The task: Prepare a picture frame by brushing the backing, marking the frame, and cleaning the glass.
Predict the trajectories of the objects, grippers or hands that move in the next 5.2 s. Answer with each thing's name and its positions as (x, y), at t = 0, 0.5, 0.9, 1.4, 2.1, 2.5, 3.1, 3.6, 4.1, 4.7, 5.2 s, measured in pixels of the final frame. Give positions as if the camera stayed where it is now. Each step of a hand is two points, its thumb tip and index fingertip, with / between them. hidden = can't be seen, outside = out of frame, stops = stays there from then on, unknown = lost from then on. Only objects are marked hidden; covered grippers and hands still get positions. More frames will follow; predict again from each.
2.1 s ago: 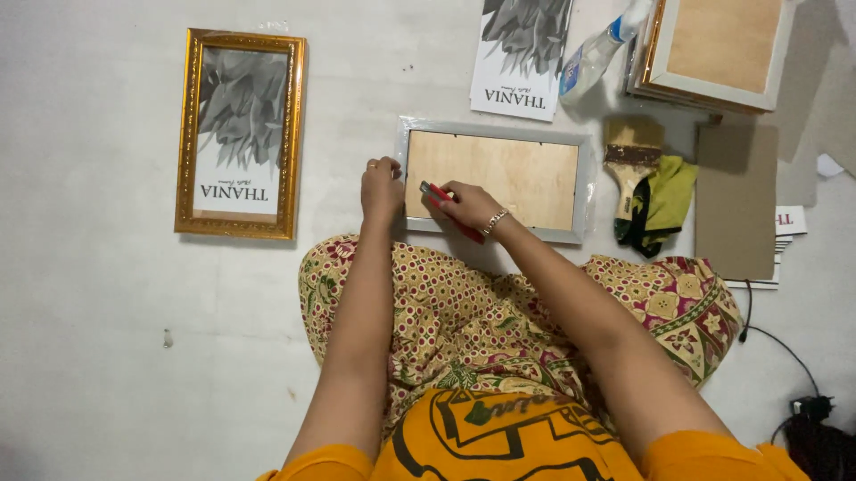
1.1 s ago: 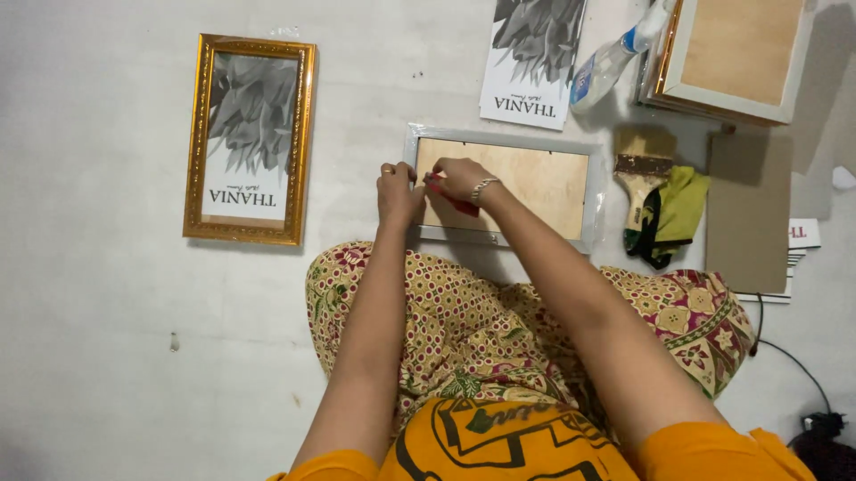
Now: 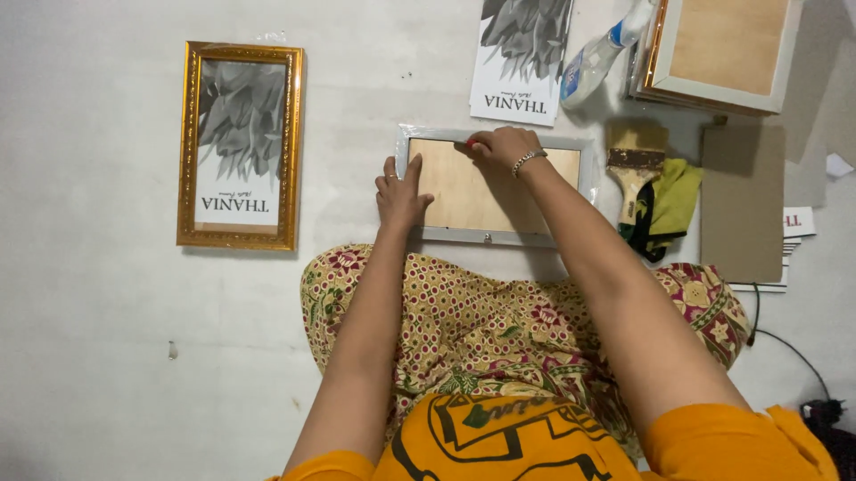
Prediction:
red utility knife: (479, 147) (549, 167) (558, 158) (562, 151) (554, 225) (566, 224) (605, 199) (587, 173) (597, 188) stops
right hand: (474, 146)/(473, 141) (548, 173)/(547, 157) (557, 163)/(557, 150) (562, 150)/(558, 150) (543, 215)/(563, 201) (568, 211)/(568, 209) (601, 177)/(601, 177) (572, 185)/(581, 178) (585, 194)/(601, 196) (597, 198)/(600, 202) (590, 182)/(598, 196)

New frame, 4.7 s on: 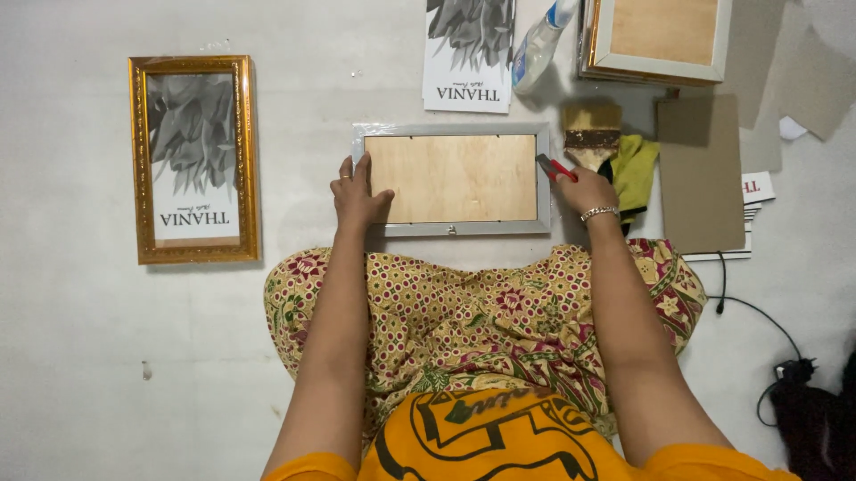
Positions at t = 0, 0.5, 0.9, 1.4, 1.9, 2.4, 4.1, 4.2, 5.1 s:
red utility knife: (562, 171) (559, 169) (553, 169) (552, 173) (559, 179) (561, 180) (553, 171) (550, 169) (497, 186)
plywood backing board: (451, 178) (451, 178) (450, 177) (450, 176) (457, 170) (463, 159) (308, 135) stops
left hand: (391, 195)/(366, 157) (396, 196)/(366, 156) (400, 200)/(363, 155) (402, 203)/(363, 155) (408, 204)/(366, 154) (398, 183)/(358, 153) (296, 220)/(298, 222) (303, 224)/(296, 235) (413, 186)/(410, 167)
right hand: (560, 179)/(565, 182) (553, 164)/(563, 177) (552, 161)/(567, 176) (539, 163)/(563, 180) (549, 148)/(550, 175) (536, 172)/(543, 155) (553, 142)/(547, 163) (548, 147)/(545, 163) (509, 196)/(498, 177)

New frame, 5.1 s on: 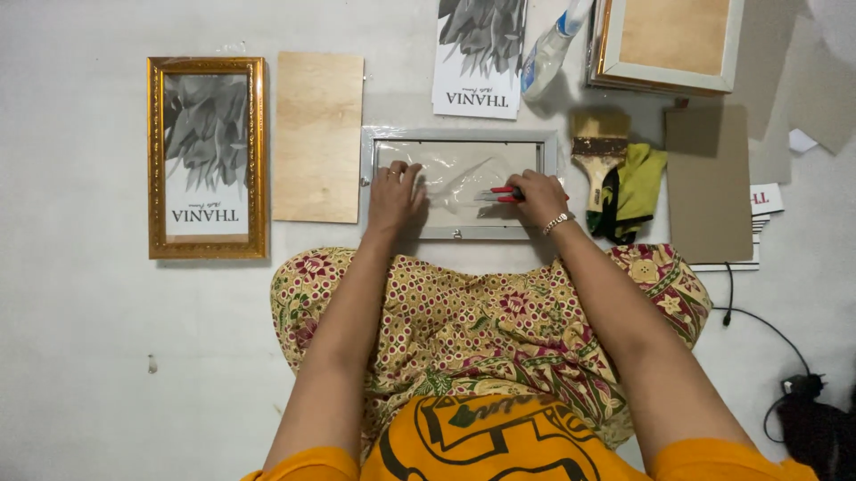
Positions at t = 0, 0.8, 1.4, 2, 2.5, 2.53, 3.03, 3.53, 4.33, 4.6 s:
red utility knife: (508, 194) (492, 200) (535, 162) (542, 161) (547, 162) (547, 161) (533, 156) (578, 153) (791, 236) (756, 256)
clear plastic film: (457, 182) (433, 175) (330, 185) (317, 171) (302, 166) stops
light grey cardboard sheet: (459, 184) (459, 184) (459, 184) (451, 181) (453, 181) (453, 180) (457, 179) (482, 178) (787, 142) (715, 188)
left hand: (425, 191)/(422, 172) (446, 214)/(444, 173) (344, 168)/(342, 170) (350, 157)/(345, 149) (420, 204)/(405, 163) (420, 204)/(405, 164) (421, 204)/(406, 163) (399, 170)/(384, 152) (383, 168)/(374, 153) (381, 168)/(372, 155)
right hand: (520, 204)/(509, 185) (490, 221)/(481, 195) (523, 183)/(530, 174) (529, 181)/(535, 187) (530, 181)/(536, 184) (530, 180)/(536, 184) (519, 179)/(529, 166) (562, 163)/(569, 146) (778, 224)/(785, 233) (726, 262)/(739, 259)

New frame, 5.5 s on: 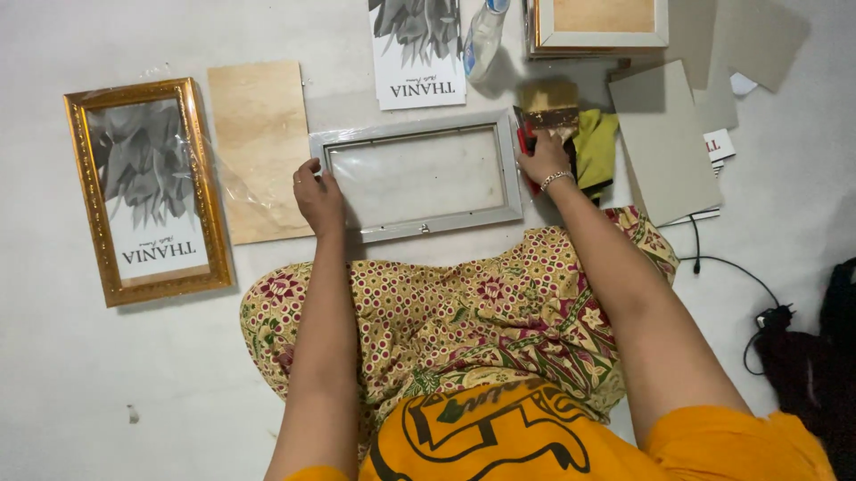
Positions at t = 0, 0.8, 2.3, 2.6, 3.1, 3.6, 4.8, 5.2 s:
red utility knife: (527, 147) (509, 165) stops
wide wooden paintbrush: (552, 126) (558, 115) (484, 111) (443, 189) (413, 196) (382, 192) (351, 160) (418, 149)
right hand: (521, 156)/(534, 135) (563, 144)/(584, 126) (474, 118)/(481, 118) (447, 189)/(437, 176) (412, 191)/(406, 177) (381, 187)/(373, 174) (368, 173)/(350, 162) (439, 157)/(419, 150)

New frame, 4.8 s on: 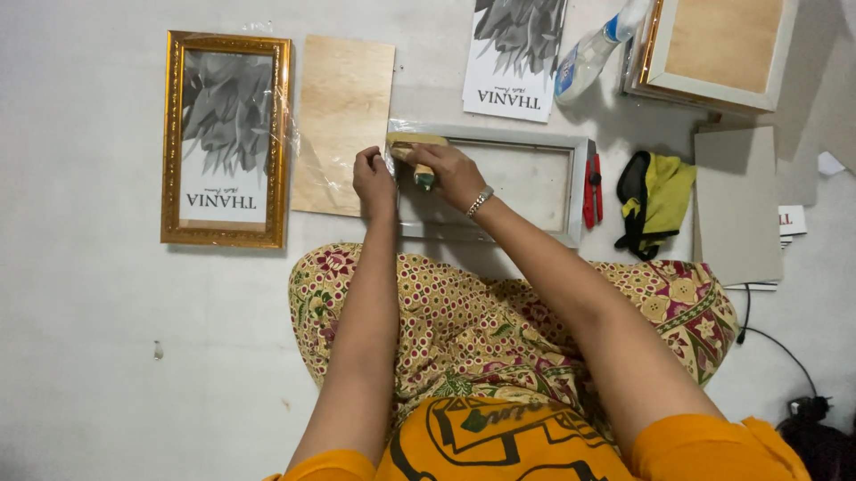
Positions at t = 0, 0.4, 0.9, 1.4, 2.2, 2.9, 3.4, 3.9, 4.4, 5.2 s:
wide wooden paintbrush: (419, 155) (485, 156) (587, 167) (590, 117) (476, 191) (437, 187) (442, 124) (436, 120) (568, 157) (532, 174)
right hand: (428, 171)/(414, 157) (500, 168)/(483, 157) (585, 176)/(596, 169) (579, 130)/(597, 135) (466, 198)/(466, 189) (431, 185)/(430, 178) (442, 116)/(448, 111) (431, 124)/(441, 109) (566, 152)/(577, 155) (527, 177)/(537, 168)

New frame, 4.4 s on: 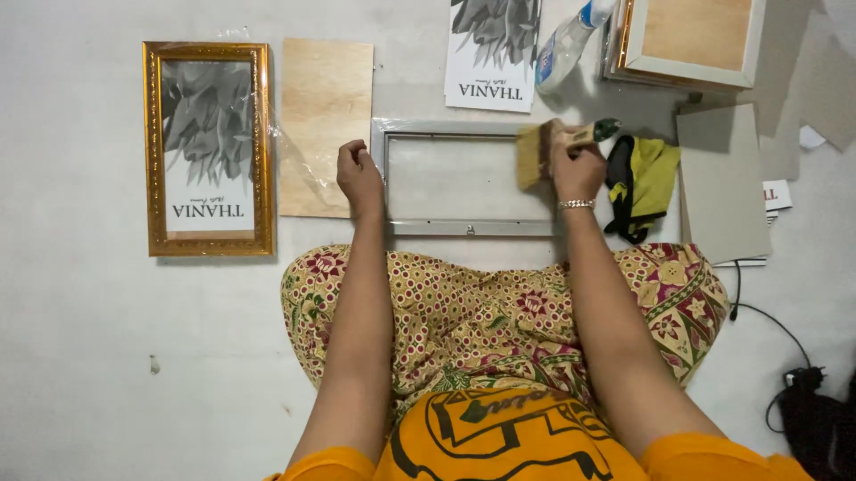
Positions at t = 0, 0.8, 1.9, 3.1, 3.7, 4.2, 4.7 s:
wide wooden paintbrush: (556, 146) (521, 164) (560, 174) (446, 160) (421, 137) (415, 125) (471, 142)
right hand: (554, 141)/(565, 143) (516, 167)/(526, 158) (551, 182)/(558, 165) (441, 162)/(448, 150) (410, 149)/(421, 138) (411, 141)/(422, 128) (468, 145)/(475, 130)

